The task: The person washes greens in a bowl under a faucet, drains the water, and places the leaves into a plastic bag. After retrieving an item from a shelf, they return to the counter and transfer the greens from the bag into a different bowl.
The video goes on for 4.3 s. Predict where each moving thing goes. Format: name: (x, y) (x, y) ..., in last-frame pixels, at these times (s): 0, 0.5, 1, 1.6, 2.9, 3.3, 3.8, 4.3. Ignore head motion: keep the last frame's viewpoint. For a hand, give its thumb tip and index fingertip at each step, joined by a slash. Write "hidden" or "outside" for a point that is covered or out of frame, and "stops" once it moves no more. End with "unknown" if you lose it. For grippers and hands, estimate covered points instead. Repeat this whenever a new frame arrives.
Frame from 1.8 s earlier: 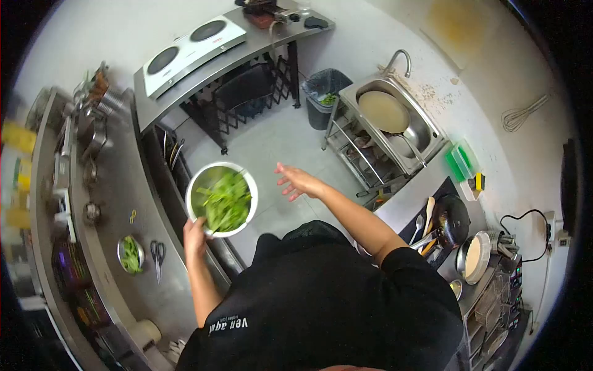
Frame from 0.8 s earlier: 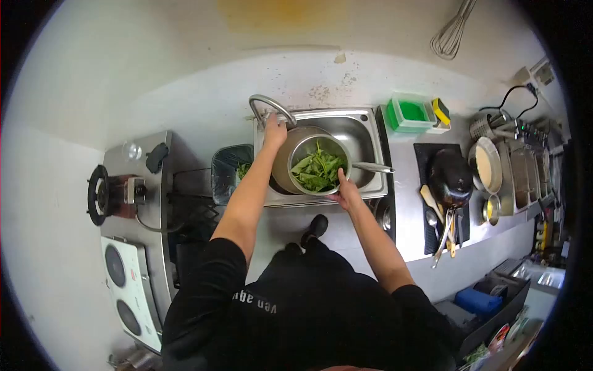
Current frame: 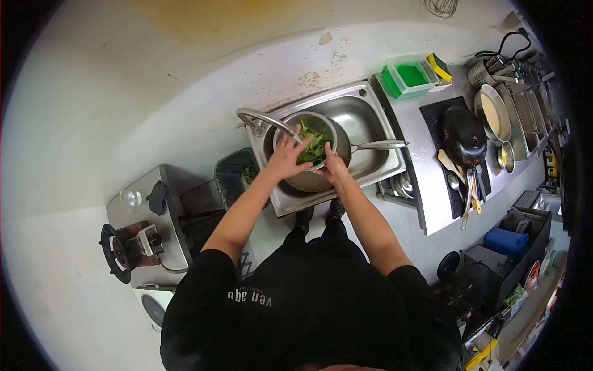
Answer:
steel bowl of green stems: (306, 140) (288, 138) (296, 135) (296, 137) (287, 151) (302, 142) (320, 129) (321, 129)
left hand: (309, 158)/(309, 132) (301, 135)/(294, 120) (309, 149)/(309, 135) (303, 136)/(297, 118) (298, 142)/(286, 127) (311, 145)/(287, 130) (323, 124)/(310, 116) (332, 122)/(318, 111)
right hand: (328, 139)/(322, 143) (311, 134)/(309, 139) (317, 132)/(312, 139) (322, 133)/(318, 136) (311, 147)/(307, 150) (321, 146)/(320, 146) (329, 147)/(340, 125) (329, 155)/(336, 125)

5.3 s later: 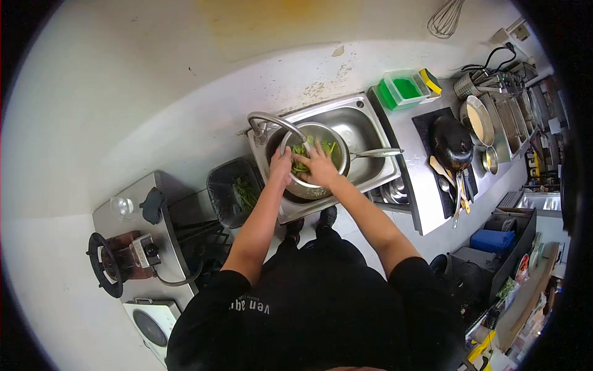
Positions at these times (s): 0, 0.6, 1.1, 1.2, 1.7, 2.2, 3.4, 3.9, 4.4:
steel bowl of green stems: (313, 154) (305, 152) (312, 156) (308, 153) (304, 150) (322, 138) (320, 149) (335, 149) (349, 152)
left hand: (286, 144)/(281, 144) (279, 141)/(276, 140) (319, 152)/(312, 138) (322, 159)/(318, 146) (314, 161)/(312, 143) (328, 134)/(309, 124) (283, 130)/(286, 123) (282, 125)/(279, 125) (311, 156)/(310, 137)
right hand: (305, 171)/(300, 146) (324, 135)/(328, 126) (330, 153)/(324, 157) (332, 152)/(328, 155) (328, 148)/(324, 150) (337, 145)/(344, 130) (337, 155)/(337, 154) (351, 157)/(348, 158) (363, 163)/(360, 160)

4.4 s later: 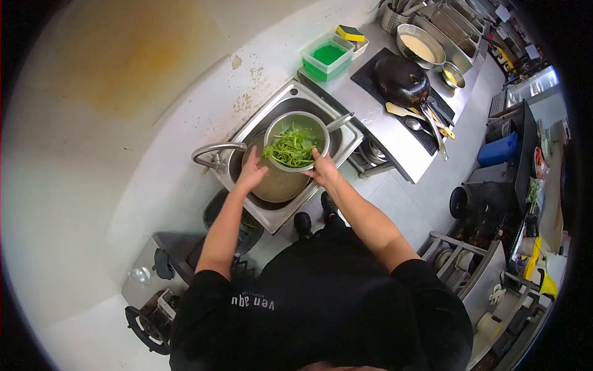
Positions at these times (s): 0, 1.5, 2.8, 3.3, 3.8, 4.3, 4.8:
steel bowl of green stems: (296, 142) (270, 141) (464, 281) (484, 294) (491, 281) stops
left hand: (265, 163)/(258, 147) (290, 139)/(268, 133) (472, 272)/(485, 261) (487, 280)/(482, 278) (493, 270)/(489, 269) (476, 309)/(484, 300) (448, 355)/(451, 355)
right hand: (314, 146)/(312, 144) (290, 166)/(278, 144) (461, 289)/(459, 284) (467, 320)/(464, 315) (415, 366)/(414, 365) (411, 368)/(411, 368) (410, 366)/(408, 366)

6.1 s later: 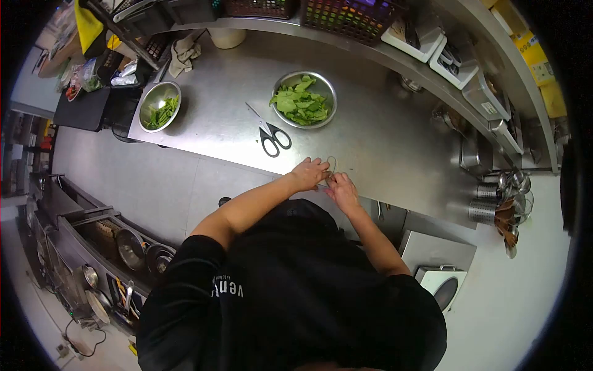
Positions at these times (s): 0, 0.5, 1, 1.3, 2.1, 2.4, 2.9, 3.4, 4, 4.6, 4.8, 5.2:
yellow rubber band: (331, 170) (318, 176) (165, 176) (108, 204) (50, 192) (43, 185) (27, 160) hidden hidden hidden hidden hidden
left hand: (317, 179)/(327, 170) (309, 179)/(308, 175) (150, 177)/(155, 174) (99, 207)/(100, 198) (48, 192)/(49, 190) (42, 186)/(41, 185) (27, 160)/(26, 160) (23, 152)/(23, 152) (21, 136)/(20, 136) unknown
right hand: (328, 185)/(329, 178) (322, 175)/(323, 172) (170, 173)/(170, 172) (109, 201)/(110, 201) (51, 168)/(54, 168) (43, 186)/(45, 185) (34, 150)/(36, 150) (27, 138)/(28, 138) (28, 129)/(30, 128) (29, 111)/(30, 111) stops

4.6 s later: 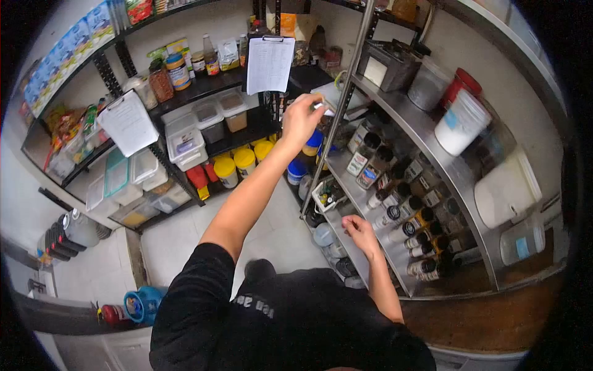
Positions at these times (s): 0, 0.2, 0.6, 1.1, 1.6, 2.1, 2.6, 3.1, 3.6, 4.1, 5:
yellow rubber band: hidden (337, 74) (347, 67) hidden hidden hidden hidden hidden hidden hidden hidden
left hand: (325, 106)/(321, 96) (334, 75)/(332, 68) (345, 69)/(348, 63) (343, 67)/(344, 60) (344, 120)/(344, 105) outside unknown
right hand: (346, 221)/(345, 221) (353, 226)/(352, 226) (335, 217)/(334, 221) (322, 237)/(322, 241) (327, 318)/(325, 317) outside outside unknown

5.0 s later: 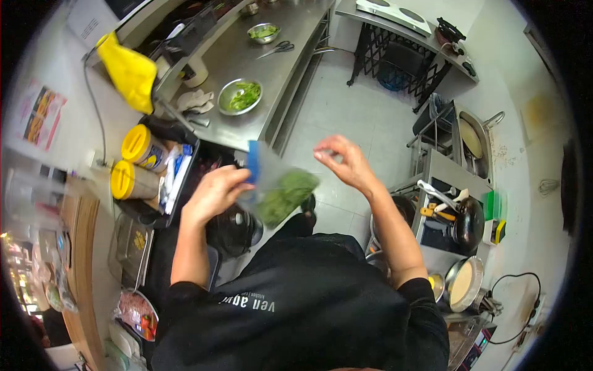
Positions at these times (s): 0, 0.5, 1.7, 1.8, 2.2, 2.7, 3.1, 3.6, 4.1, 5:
clear zip bag of leafy greens: (280, 187) (351, 83) (428, 51) (434, 53) (436, 66) (451, 85) (469, 80) (483, 93) (478, 120) (489, 122)
curved steel faucet: (497, 117) (497, 117) (497, 117) (497, 117) (497, 117) (497, 117) (497, 117) (493, 128) (503, 113) (503, 113)
left hand: (246, 186)/(242, 178) (347, 59)/(346, 64) (426, 34)/(433, 34) (434, 34)/(440, 35) (449, 47)/(455, 50) (460, 65)/(466, 69) (471, 64)/(476, 68) (485, 78)/(488, 82) (492, 108)/(491, 111) (494, 101)/(493, 105)
right hand: (317, 154)/(319, 149) (355, 80)/(364, 79) (441, 37)/(443, 38) (448, 40)/(449, 40) (448, 63)/(450, 70) (466, 73)/(469, 80) (489, 128)/(489, 130) (488, 129)/(490, 131) (502, 118)/(499, 121) (500, 116)/(499, 117)

